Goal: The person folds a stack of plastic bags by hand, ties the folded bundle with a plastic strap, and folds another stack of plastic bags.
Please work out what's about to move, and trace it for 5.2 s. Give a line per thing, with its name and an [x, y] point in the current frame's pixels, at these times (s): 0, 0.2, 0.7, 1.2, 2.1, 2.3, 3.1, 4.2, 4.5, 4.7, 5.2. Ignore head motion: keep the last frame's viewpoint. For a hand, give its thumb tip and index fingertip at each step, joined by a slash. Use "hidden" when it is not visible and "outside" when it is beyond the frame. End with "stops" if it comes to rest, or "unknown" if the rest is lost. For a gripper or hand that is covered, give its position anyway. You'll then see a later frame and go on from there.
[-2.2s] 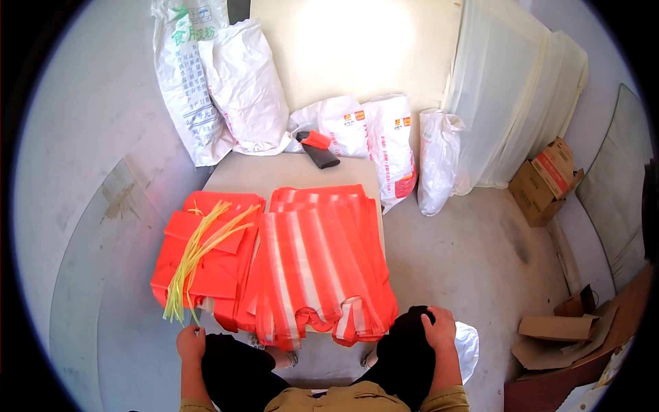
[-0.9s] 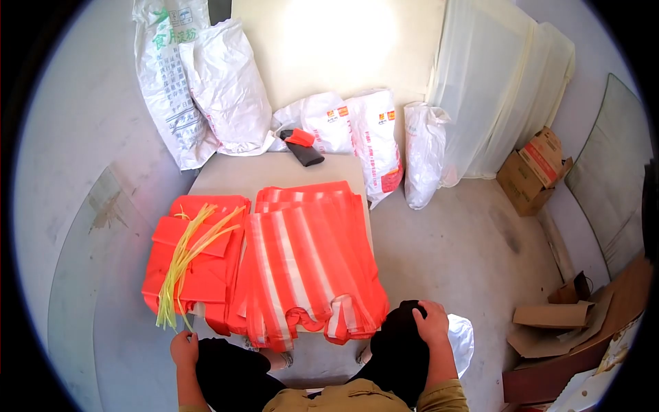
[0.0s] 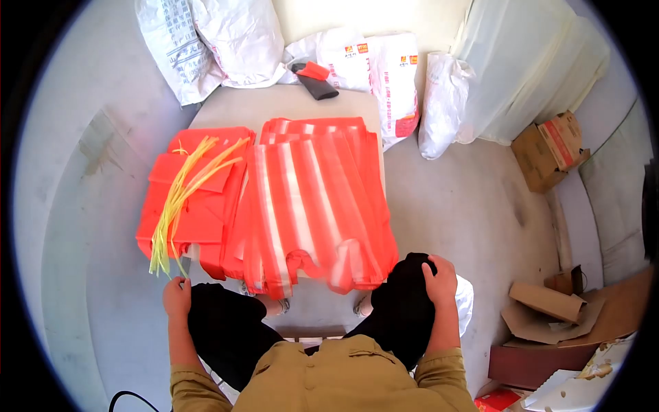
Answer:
red and white striped stack of plastic bags: [301, 204] [301, 204] [301, 204] [302, 207] [301, 201] [301, 200] [289, 198] [285, 203] [285, 207] [285, 208] [297, 198]
left hand: [187, 280]/[184, 283] [188, 279]/[184, 283] [189, 279]/[185, 281] [189, 278]/[186, 280] [294, 264]/[299, 256] [292, 254]/[299, 249] [288, 265]/[299, 262] [259, 265]/[242, 241] [253, 282]/[236, 258] [253, 280]/[239, 255] [289, 246]/[289, 225]
right hand: [425, 266]/[430, 259] [415, 266]/[420, 256] [361, 249]/[369, 235] [372, 240]/[369, 238] [364, 243]/[363, 242] [361, 243]/[362, 243] [317, 249]/[310, 240] [313, 242]/[309, 241] [312, 267]/[303, 257] [313, 270]/[305, 264] [308, 272]/[307, 270]

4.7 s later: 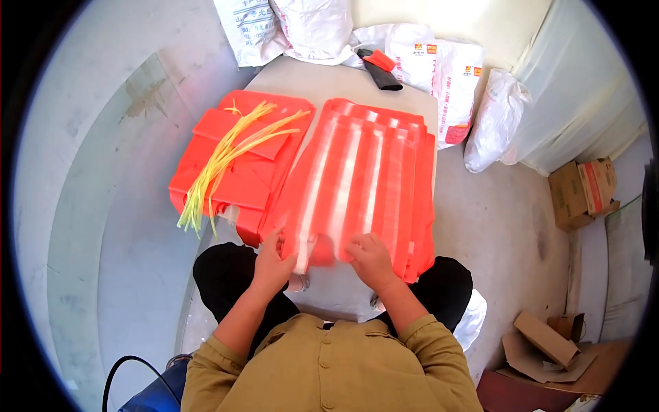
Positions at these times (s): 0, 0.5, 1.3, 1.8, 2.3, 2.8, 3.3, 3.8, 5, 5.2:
red and white striped stack of plastic bags: [343, 190] [358, 183] [360, 185] [361, 185] [360, 186] [359, 187] [356, 186] [353, 182] stops
left hand: [292, 254]/[284, 227] [339, 228]/[344, 207] [340, 239]/[343, 233] [340, 233]/[341, 234] [338, 229]/[339, 235] [337, 232]/[336, 236] [338, 249]/[345, 240] [337, 250]/[340, 246] stops
right hand: [355, 257]/[350, 249] [350, 258]/[350, 255] [404, 231]/[408, 220] [414, 222]/[419, 212] [414, 218]/[418, 206] [403, 247]/[407, 230] [396, 257]/[384, 248] [371, 227]/[365, 227] [352, 215]/[352, 211] [346, 211]/[345, 208]

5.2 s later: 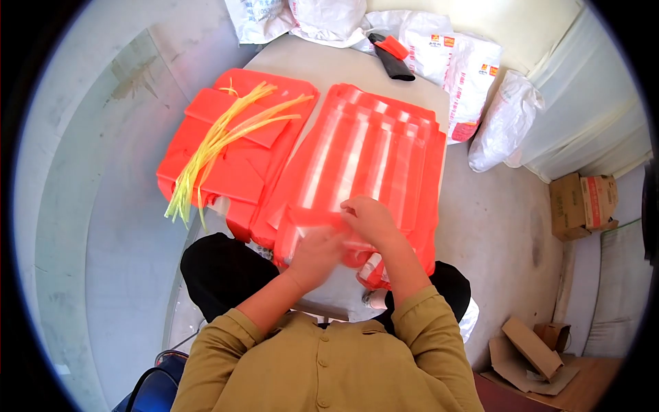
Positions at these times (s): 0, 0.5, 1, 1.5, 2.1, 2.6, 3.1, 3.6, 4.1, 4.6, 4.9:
red and white striped stack of plastic bags: [356, 177] [358, 178] [360, 178] [361, 176] [361, 177] [354, 198] [354, 198] [358, 200] [360, 200] [361, 205] [363, 211]
left hand: [336, 255]/[340, 250] [336, 248]/[341, 242] [342, 230]/[340, 229] [337, 239]/[345, 226] [324, 223]/[335, 214] [312, 223]/[310, 214] [305, 212]/[303, 206] [302, 209]/[295, 204] [298, 225]/[303, 210] [294, 220]/[296, 213] [302, 201]/[297, 200]
right hand: [347, 212]/[345, 208] [357, 219]/[356, 218] [366, 243]/[363, 225] [364, 245]/[356, 228] [367, 235]/[361, 223] [372, 232]/[376, 233] [382, 219]/[384, 212] [402, 251]/[404, 235] [403, 250]/[403, 233] [415, 249]/[412, 240] [415, 232]/[415, 232]

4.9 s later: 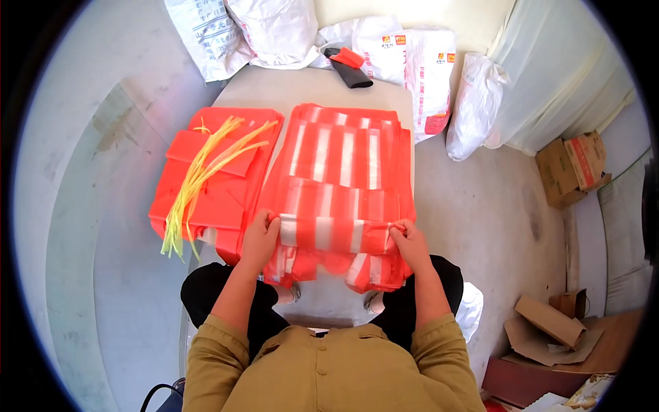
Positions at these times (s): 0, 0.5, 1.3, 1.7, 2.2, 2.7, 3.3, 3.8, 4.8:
red and white striped stack of plastic bags: [336, 219] [335, 218] [338, 221] [336, 231] [339, 225] [338, 226] [339, 226] [340, 224] [337, 235]
left hand: [277, 219]/[273, 220] [283, 211]/[275, 207] [283, 243]/[285, 228] [278, 246]/[279, 236] [283, 210]/[276, 202] [286, 215]/[281, 205] [316, 238]/[325, 218] [303, 233]/[309, 220] [330, 272]/[334, 261]
right hand: [391, 230]/[393, 230] [389, 222]/[395, 217] [389, 255]/[391, 239] [400, 254]/[396, 242] [395, 215]/[399, 217] [395, 214]/[402, 206] [336, 243]/[333, 218] [382, 235]/[378, 223] [350, 241]/[359, 220]

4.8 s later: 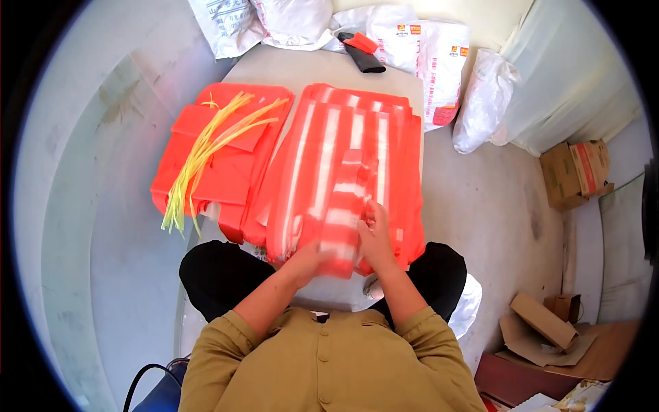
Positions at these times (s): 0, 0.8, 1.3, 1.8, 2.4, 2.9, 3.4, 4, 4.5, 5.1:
red and white striped stack of plastic bags: [345, 214] [344, 213] [344, 211] [351, 212] [350, 216] [353, 215] [355, 214] [343, 213] [334, 210] [337, 200]
yellow plastic strap: hidden hidden hidden hidden hidden [199, 178] [258, 184] [295, 177] [300, 188] [303, 208]
left hand: [336, 251]/[339, 241] [342, 260]/[345, 247] [340, 259]/[342, 247] [345, 259]/[349, 241] [277, 218]/[251, 200] [211, 208]/[205, 208] [287, 210]/[289, 207] [352, 248]/[353, 233] [342, 236]/[351, 240] [318, 257]/[331, 254]
right hand: [357, 221]/[367, 201] [345, 206]/[346, 181] [336, 186]/[335, 165] [352, 225]/[370, 199] [343, 246]/[368, 213] [348, 241]/[372, 211] [350, 231]/[366, 206] [342, 230]/[365, 204] [354, 242]/[356, 206] [390, 212]/[387, 205]

